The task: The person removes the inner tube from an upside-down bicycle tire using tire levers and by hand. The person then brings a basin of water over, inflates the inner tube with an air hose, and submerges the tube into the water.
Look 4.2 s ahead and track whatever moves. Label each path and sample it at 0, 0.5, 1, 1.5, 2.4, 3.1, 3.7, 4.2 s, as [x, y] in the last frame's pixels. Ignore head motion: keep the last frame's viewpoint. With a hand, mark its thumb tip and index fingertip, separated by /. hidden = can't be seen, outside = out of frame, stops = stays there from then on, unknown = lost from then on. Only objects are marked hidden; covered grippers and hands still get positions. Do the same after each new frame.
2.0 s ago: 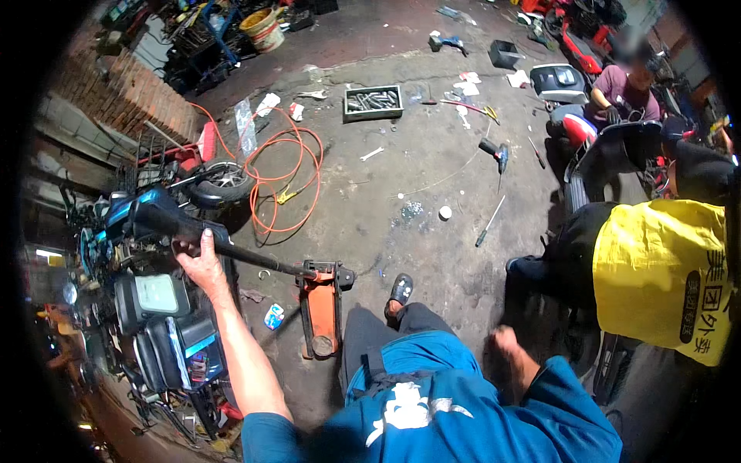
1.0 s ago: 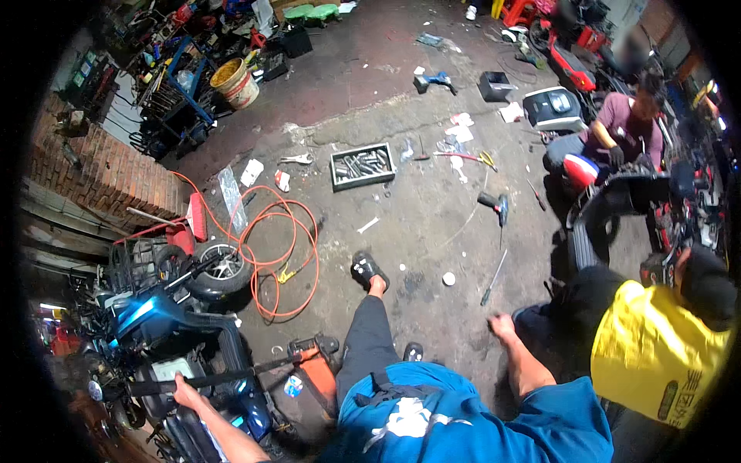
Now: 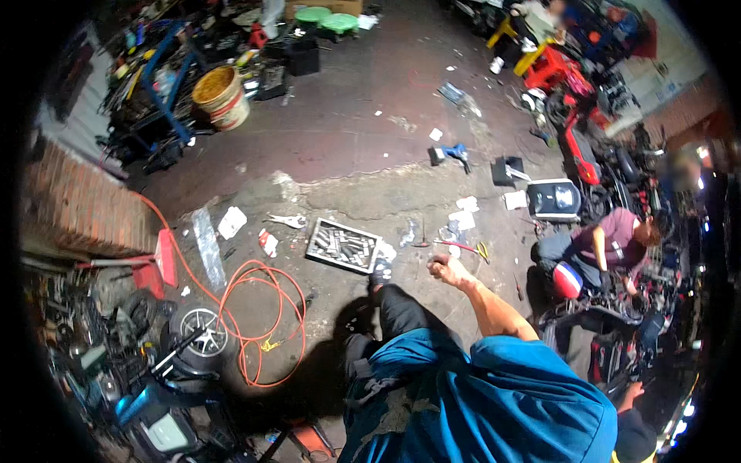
left hand: [235, 442]/[234, 447] [298, 275]/[294, 277] [333, 188]/[332, 190] [366, 63]/[363, 65] [396, 52]/[393, 54] [448, 33]/[448, 33] [458, 76]/[458, 79] [421, 66]/[421, 66]
right hand: [433, 265]/[430, 266] [467, 317]/[465, 321] [478, 241]/[475, 242] [464, 221]/[462, 224] [476, 189]/[474, 194] [439, 123]/[430, 130] [348, 110]/[345, 111] [310, 126]/[310, 129]

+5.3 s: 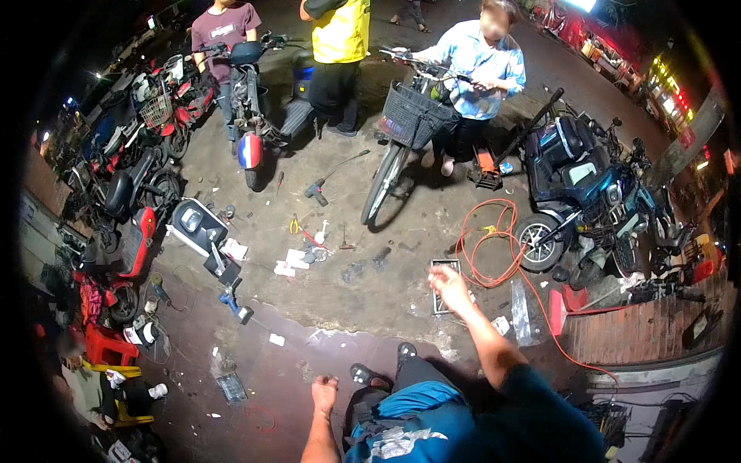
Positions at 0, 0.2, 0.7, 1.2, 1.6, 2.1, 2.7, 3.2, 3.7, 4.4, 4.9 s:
dark bicycle with front basket: [405, 137] [405, 137] [405, 137] [385, 194] [339, 235] [322, 310] [283, 387] [269, 409] [253, 420] [250, 418] [244, 444]
left hand: [336, 379]/[335, 381] [331, 372]/[330, 372] [332, 333]/[331, 336] [336, 268]/[305, 283] [306, 321]/[281, 320] [265, 421]/[247, 418] outside outside outside outside unknown
right hand: [430, 278]/[430, 273] [433, 289]/[432, 285] [452, 266]/[451, 262] [410, 180]/[413, 156] [378, 221]/[390, 208] [321, 364]/[312, 329] outside/[261, 440] outside [312, 346]/[318, 349] [339, 330]/[331, 341] [333, 362]/[330, 364]

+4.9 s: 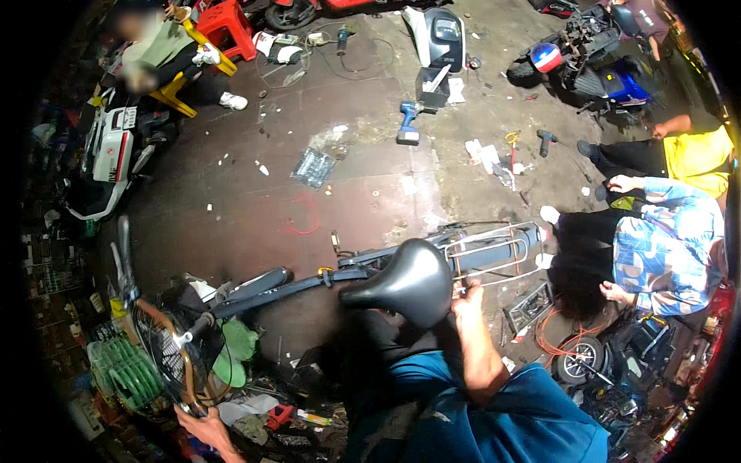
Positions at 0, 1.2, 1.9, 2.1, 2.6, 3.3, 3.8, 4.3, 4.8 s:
dark bicycle with front basket: [347, 274] [300, 267] [315, 257] [324, 251] [320, 230] [327, 204] [331, 214] [329, 218] [355, 212]
left hand: [206, 411]/[172, 405] [139, 309]/[135, 293] [133, 285]/[131, 272] [129, 252]/[129, 248] [155, 167]/[156, 174] [195, 110]/[200, 117] [207, 112]/[206, 107] [223, 104]/[227, 99] [259, 179]/[259, 180]
right hand: [471, 274]/[466, 272] [434, 230]/[427, 228] [415, 224]/[417, 218] [405, 211]/[410, 206] [401, 217]/[402, 215] [398, 199]/[401, 198] [399, 201]/[399, 201] [384, 210]/[390, 214] [322, 283]/[328, 282]

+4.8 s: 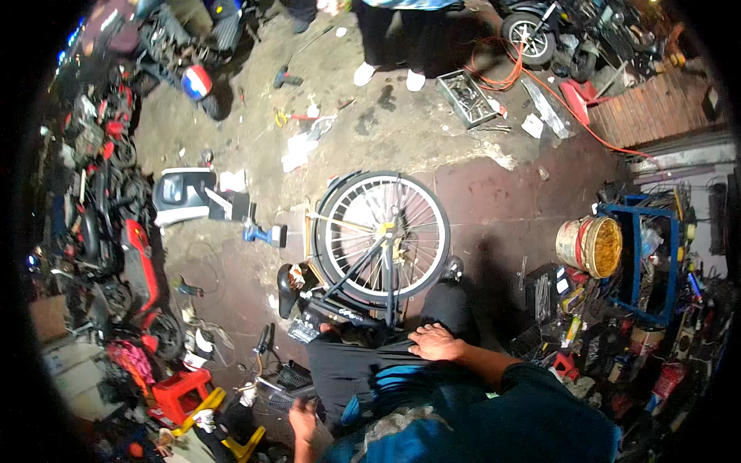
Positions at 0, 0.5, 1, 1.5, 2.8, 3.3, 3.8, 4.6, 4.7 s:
flat steel tire lever: [220, 201] [220, 201] [220, 201] [220, 201] [220, 201] [220, 201] [220, 201] [230, 193] [229, 182]
flat steel tire lever: [221, 200] [221, 200] [221, 200] [221, 200] [221, 200] [221, 200] [221, 200] [229, 193] [227, 182]
left hand: [309, 402]/[310, 402] [358, 359]/[357, 357] [410, 301]/[407, 297] [442, 213]/[434, 214] [483, 191]/[483, 191] [472, 143]/[472, 142] [435, 128]/[434, 128] [329, 141]/[336, 146] [305, 139]/[314, 147]
right hand: [415, 352]/[417, 342] [463, 341]/[462, 340] [514, 304]/[510, 302] [546, 219]/[543, 213] [393, 86]/[394, 84] [334, 84]/[336, 83] [257, 143]/[255, 147] [236, 182]/[237, 174] [239, 175]/[243, 168]

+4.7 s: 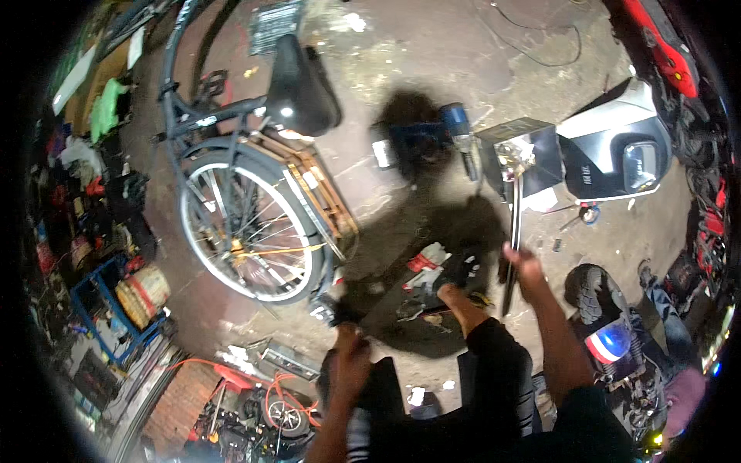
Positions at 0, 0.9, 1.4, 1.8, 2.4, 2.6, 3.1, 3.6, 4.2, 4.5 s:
dark bicycle with front basket: [208, 139] [208, 139] [208, 139] [208, 139] [208, 139] [208, 139] [208, 139] [184, 151] [173, 186] [174, 171]
flat steel tire lever: [513, 237] [271, 425] [188, 393] [116, 329] [125, 279] [133, 257] [154, 227] [173, 204] [157, 241] [125, 260]
flat steel tire lever: [516, 237] [286, 418] [201, 387] [127, 323] [133, 272] [141, 250] [161, 219] [180, 194] [179, 218] [179, 218]
left hand: [364, 358]/[356, 341] [299, 437]/[290, 422] [211, 412]/[206, 402] [135, 347]/[136, 343] [135, 290]/[136, 284] [135, 268]/[136, 263] [179, 215]/[180, 214] [186, 208]/[187, 206] [159, 228]/[161, 215] [131, 246]/[135, 237]
right hand: [500, 245]/[496, 254] outside/[331, 458] [278, 425]/[280, 418] [204, 405]/[209, 401] [238, 345]/[246, 340] [255, 316]/[258, 311] [284, 287]/[288, 279] [303, 283]/[308, 277] [248, 288]/[261, 290] [194, 245]/[203, 236]

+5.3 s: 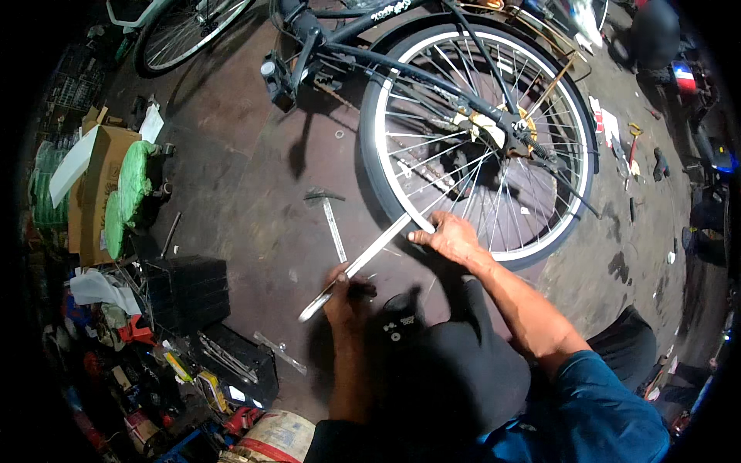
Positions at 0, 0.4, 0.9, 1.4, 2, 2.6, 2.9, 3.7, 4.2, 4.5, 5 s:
flat steel tire lever: [354, 267] [481, 172] [472, 146] [469, 160] [484, 159] [482, 165] [493, 170] [505, 186] stops
flat steel tire lever: [336, 235] [336, 235] [330, 245] [326, 253] [348, 256] [446, 146] [326, 216] [357, 262] [413, 143] [339, 194] [330, 257]
left hand: [342, 278]/[349, 266] [462, 195]/[450, 187] [374, 184]/[361, 185] [338, 272]/[333, 266] [376, 245]/[367, 237] [432, 179]/[420, 177] [333, 197]/[342, 211] [376, 237]/[375, 233] [423, 183]/[414, 185] [364, 194]/[367, 198] [356, 243]/[357, 240]
right hand: [413, 237]/[435, 229] [422, 239]/[431, 228] [418, 248]/[423, 213] [408, 249]/[422, 215] [412, 242]/[432, 232] [423, 259]/[433, 225] [454, 272]/[459, 239] [417, 238]/[433, 225] [437, 256]/[435, 230] [447, 257]/[448, 232] [408, 232]/[427, 222]

